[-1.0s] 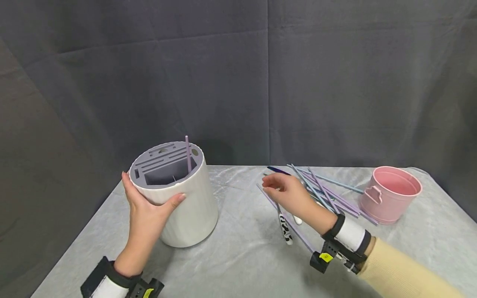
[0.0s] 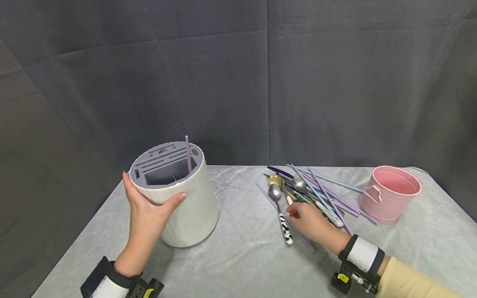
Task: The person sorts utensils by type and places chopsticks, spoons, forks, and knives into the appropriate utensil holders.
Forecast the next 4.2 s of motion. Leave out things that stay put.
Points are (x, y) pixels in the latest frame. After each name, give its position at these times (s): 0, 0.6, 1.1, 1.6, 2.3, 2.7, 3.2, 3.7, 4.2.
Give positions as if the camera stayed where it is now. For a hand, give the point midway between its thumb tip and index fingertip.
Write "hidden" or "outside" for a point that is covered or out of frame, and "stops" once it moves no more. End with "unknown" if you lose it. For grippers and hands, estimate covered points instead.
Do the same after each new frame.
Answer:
spoon with cow-print handle: (281, 214) (281, 214) (281, 214) (291, 220) (289, 216) (289, 215) (292, 213) (285, 193) (281, 184)
right hand: (286, 211) (291, 222) (300, 228) (305, 233) (295, 231) (299, 228) (304, 220) (288, 207) (278, 200)

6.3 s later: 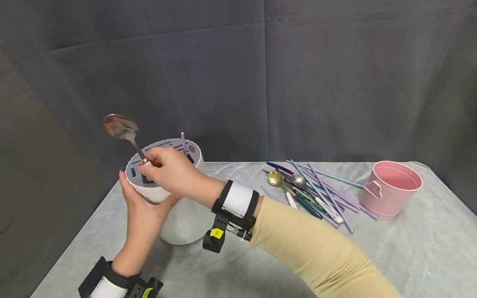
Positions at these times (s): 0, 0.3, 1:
spoon with cow-print handle: hidden (148, 160) (147, 176)

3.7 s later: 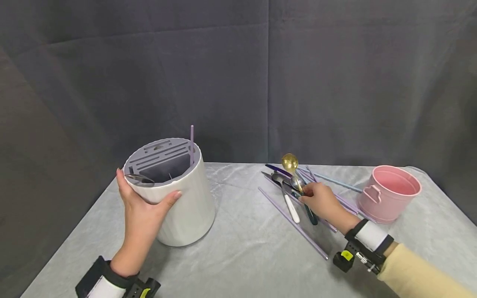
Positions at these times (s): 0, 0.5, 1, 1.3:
gold spoon with green handle: (301, 190) (305, 179) (299, 172) (289, 165)
right hand: (299, 196) (298, 186) (292, 180) (282, 175)

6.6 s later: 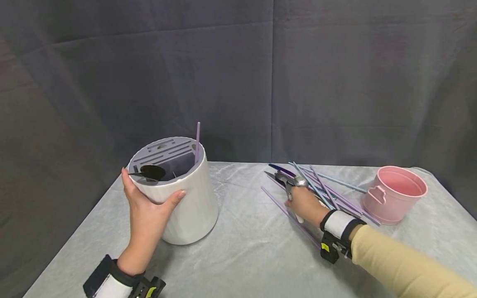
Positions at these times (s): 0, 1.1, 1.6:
spoon with white handle: (290, 196) (296, 183) (283, 173)
right hand: (287, 201) (291, 187) (278, 185)

